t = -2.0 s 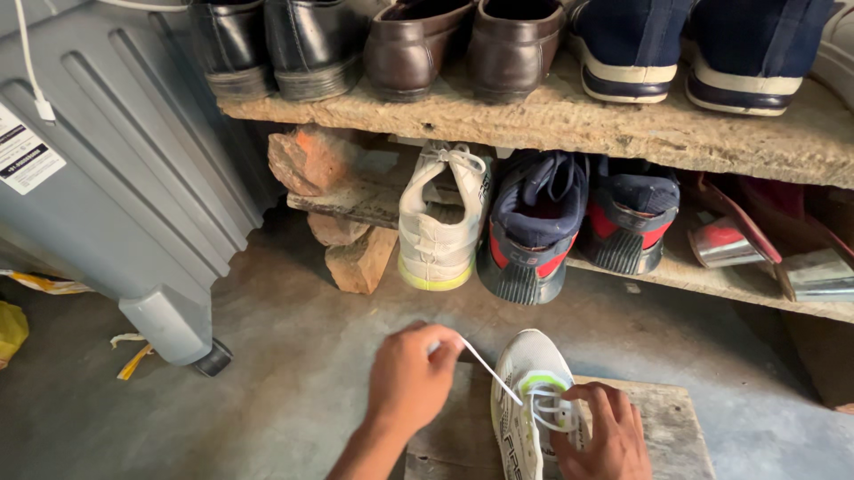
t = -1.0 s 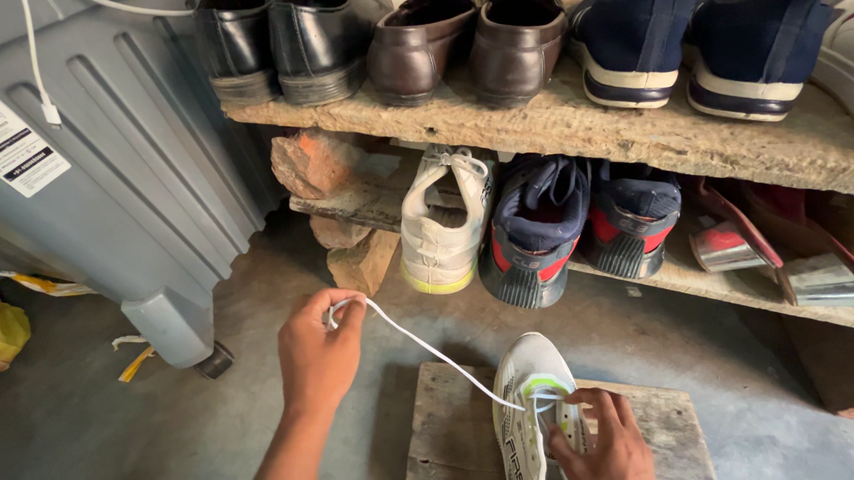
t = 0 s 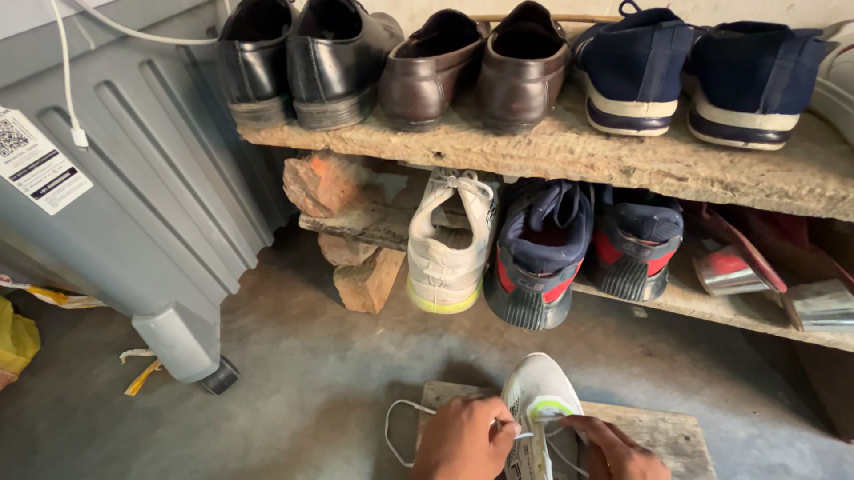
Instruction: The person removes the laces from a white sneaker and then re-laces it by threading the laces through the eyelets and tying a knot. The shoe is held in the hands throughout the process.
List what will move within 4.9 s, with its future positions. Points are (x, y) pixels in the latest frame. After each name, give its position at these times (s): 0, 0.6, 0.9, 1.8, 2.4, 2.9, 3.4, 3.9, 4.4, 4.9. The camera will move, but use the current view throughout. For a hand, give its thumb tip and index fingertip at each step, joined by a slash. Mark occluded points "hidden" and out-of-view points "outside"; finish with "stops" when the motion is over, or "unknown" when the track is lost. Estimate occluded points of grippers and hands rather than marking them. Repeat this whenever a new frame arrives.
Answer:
white sneaker with neon green trim: (544, 424) (543, 424) (546, 425) (549, 410) (545, 405) (545, 402) (545, 400) (544, 402) (545, 400) (550, 408)
white shoelace: (520, 433) (520, 435) (524, 436) (438, 422) (442, 420) (444, 418) (443, 415) (442, 417) (444, 419) (591, 424)
left hand: (516, 428)/(508, 425) (517, 441)/(506, 434) (514, 430)/(502, 417) (552, 435)/(550, 416) (563, 437)/(563, 421) (563, 442)/(555, 422) (562, 435)/(546, 423) (565, 437)/(550, 423) (565, 438)/(554, 416) (552, 430)/(541, 414)
right hand: (589, 438)/(570, 414) (591, 442)/(573, 417) (583, 439)/(575, 416) (571, 446)/(583, 424) (588, 442)/(595, 432) (587, 441)/(593, 433) (584, 436)/(590, 429) (585, 437)/(581, 428) (595, 429)/(598, 428) (656, 416)/(640, 421)

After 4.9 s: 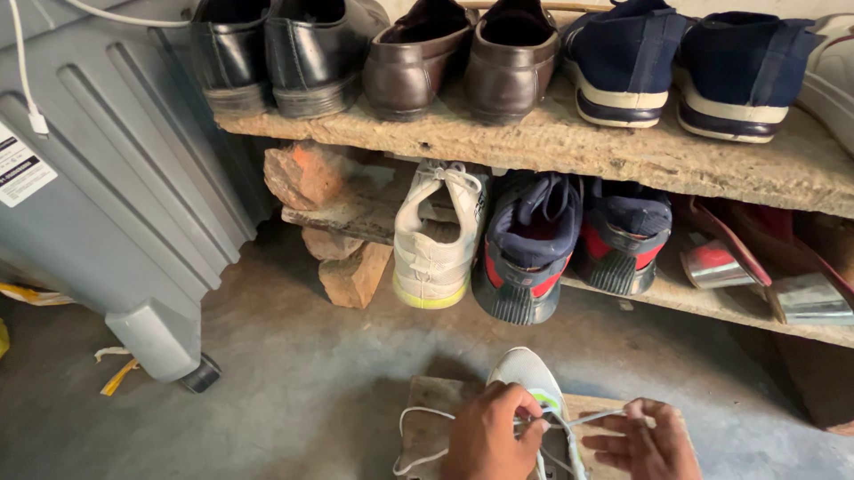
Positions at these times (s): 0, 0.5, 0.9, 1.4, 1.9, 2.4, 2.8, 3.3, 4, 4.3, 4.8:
white shoelace: (580, 419) (596, 414) (557, 426) (541, 408) (601, 414) (557, 422) (555, 422) (582, 423) (641, 438) (556, 425) (604, 434)
left hand: (542, 426)/(531, 410) (534, 424)/(523, 410) (545, 438)/(543, 418) (572, 465)/(543, 440) (562, 465)/(546, 436) (559, 466)/(543, 441) (558, 463)/(541, 440) (558, 466)/(546, 439) stops
right hand: (645, 409)/(629, 414) (686, 408)/(675, 407) (582, 426)/(590, 419) (577, 428)/(576, 429) (671, 404)/(657, 409) (579, 446)/(602, 419) (570, 438)/(580, 434) (627, 426)/(620, 425) (654, 418)/(644, 404) (569, 432)/(580, 423) (592, 434)/(591, 424)

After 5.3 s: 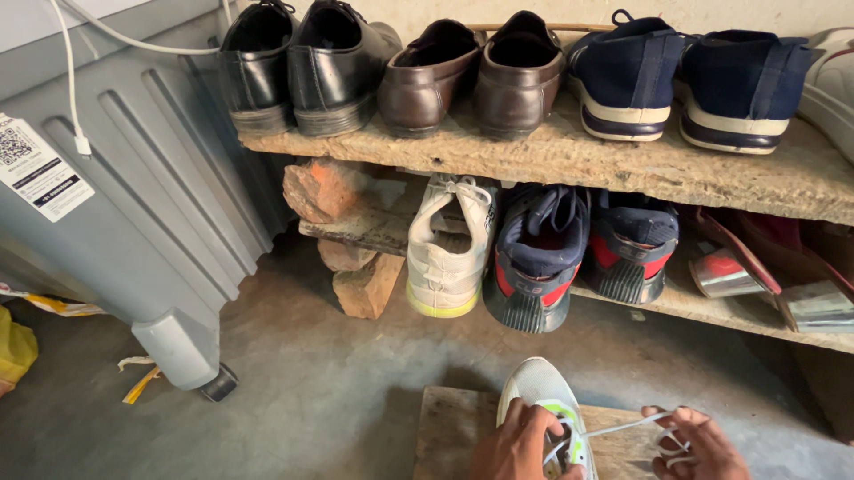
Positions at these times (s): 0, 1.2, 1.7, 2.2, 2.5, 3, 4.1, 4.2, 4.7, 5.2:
white shoelace: (614, 429) (585, 437) (605, 428) (612, 423) (620, 454) (580, 434) (563, 437) stops
left hand: (574, 473)/(553, 424) (570, 472)/(561, 434) (574, 473)/(555, 427) (576, 476)/(557, 428) (575, 474)/(557, 429) (572, 473)/(554, 425) (540, 448)/(533, 423) (546, 446)/(537, 420) (548, 449)/(539, 417) (546, 433)/(541, 423)
right hand: (683, 414)/(666, 422) (598, 433)/(604, 429) (660, 421)/(656, 417) (652, 415)/(660, 400) (587, 442)/(589, 411) (600, 437)/(612, 427) (586, 465)/(592, 436) (583, 456)/(590, 430) (597, 449)/(597, 440) (597, 440)/(606, 437)

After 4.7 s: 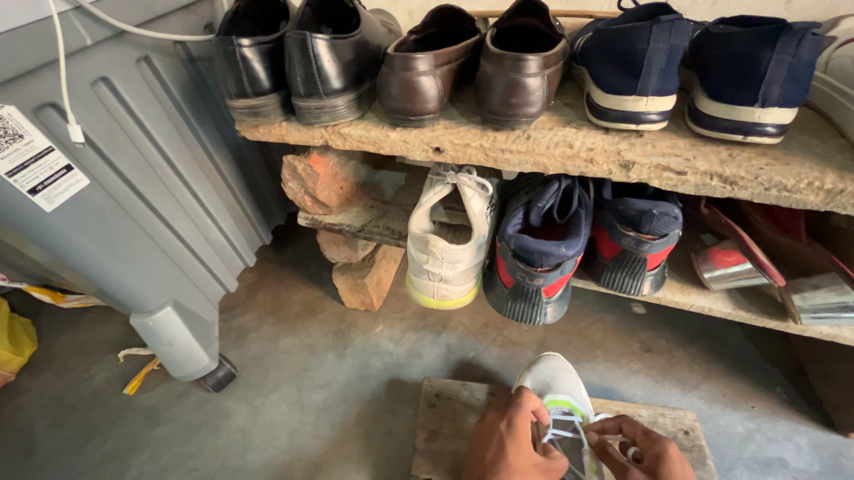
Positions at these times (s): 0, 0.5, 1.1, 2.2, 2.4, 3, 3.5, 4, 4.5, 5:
white shoelace: (567, 431) (568, 430) (567, 429) (562, 429) (566, 428) (598, 426) (581, 438) (598, 425) (603, 430) (593, 431)
left hand: (549, 444)/(540, 413) (547, 428)/(542, 418) (542, 438)/(532, 418) (545, 438)/(536, 422) (547, 437)/(542, 420) (571, 422)/(562, 413) (577, 433)/(574, 418) (574, 432)/(569, 422) (590, 463)/(578, 432) (559, 450)/(524, 421)
right hand: (598, 443)/(598, 435) (598, 435)/(606, 432) (585, 437)/(594, 433) (597, 437)/(586, 424) (604, 432)/(596, 421) (646, 411)/(618, 404) (586, 453)/(583, 419) (621, 429)/(626, 421) (632, 421)/(621, 412) (640, 417)/(604, 411)

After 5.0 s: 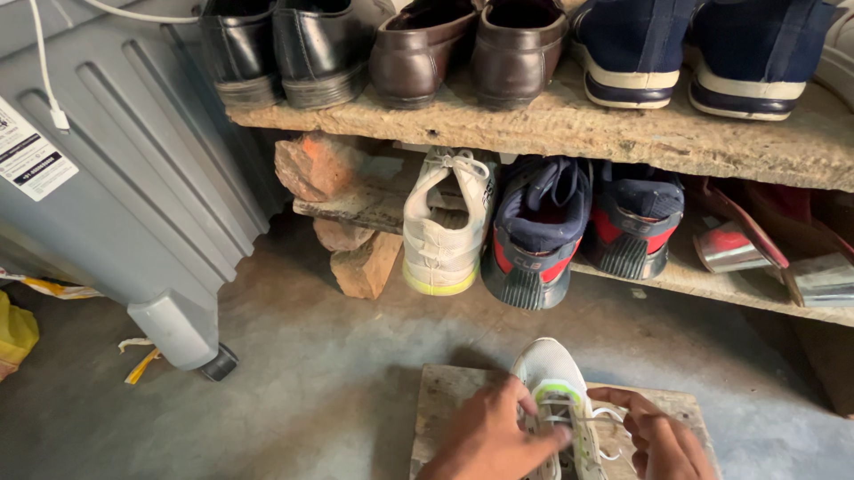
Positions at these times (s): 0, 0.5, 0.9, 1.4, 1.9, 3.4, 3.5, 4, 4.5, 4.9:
white shoelace: (594, 417) (554, 417) (558, 408) (558, 407) (556, 406) (470, 383) (478, 398) (536, 410) (520, 401) (504, 382)
left hand: (560, 438)/(523, 409) (548, 448)/(531, 433) (535, 430)/(536, 417) (530, 429)/(534, 421) (534, 420)/(537, 425) (380, 294)/(389, 294) (417, 306)/(424, 303) (532, 420)/(527, 417) (476, 352)/(465, 368) (455, 319)/(476, 346)
right hand: (642, 403)/(605, 398) (590, 431)/(564, 401) (562, 436)/(568, 420) (559, 440)/(562, 426) (555, 438)/(559, 421) (581, 435)/(580, 407) (583, 435)/(582, 409) (590, 439)/(581, 397) (614, 419)/(611, 389) (577, 421)/(593, 380)

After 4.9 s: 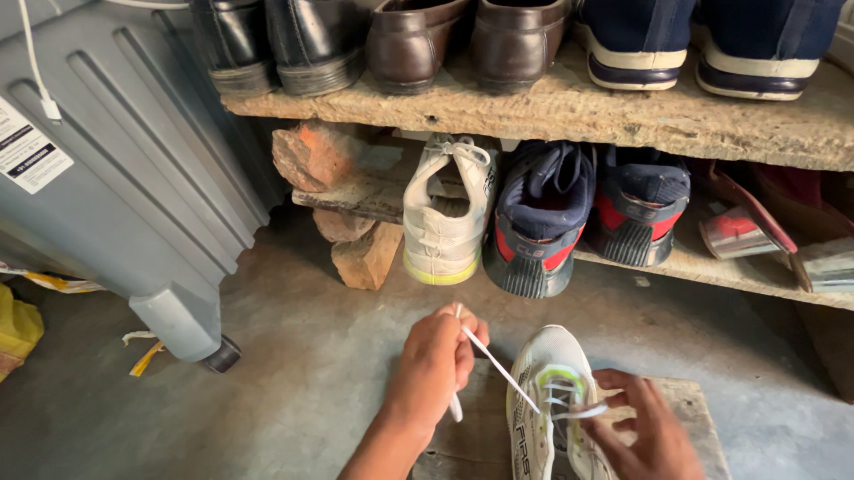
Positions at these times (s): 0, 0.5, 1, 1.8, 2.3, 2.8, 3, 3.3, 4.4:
white shoelace: (507, 376) (464, 354) (457, 354) (472, 355) (452, 377) (452, 381) (451, 382) (451, 382) (605, 415)
left hand: (457, 313)/(478, 340) (375, 283)/(384, 294) (357, 284)/(362, 293) (391, 290)/(401, 279) (577, 413)/(573, 399) (566, 434)/(565, 415) (567, 441)/(564, 415) (575, 433)/(570, 418) (577, 433)/(577, 405)
right hand: (581, 415)/(597, 374) (570, 430)/(585, 375) (579, 429)/(585, 381) (571, 449)/(589, 390) (602, 433)/(597, 411) (606, 432)/(598, 412) (607, 430)/(600, 413) (605, 425)/(597, 412) (629, 407)/(625, 387)

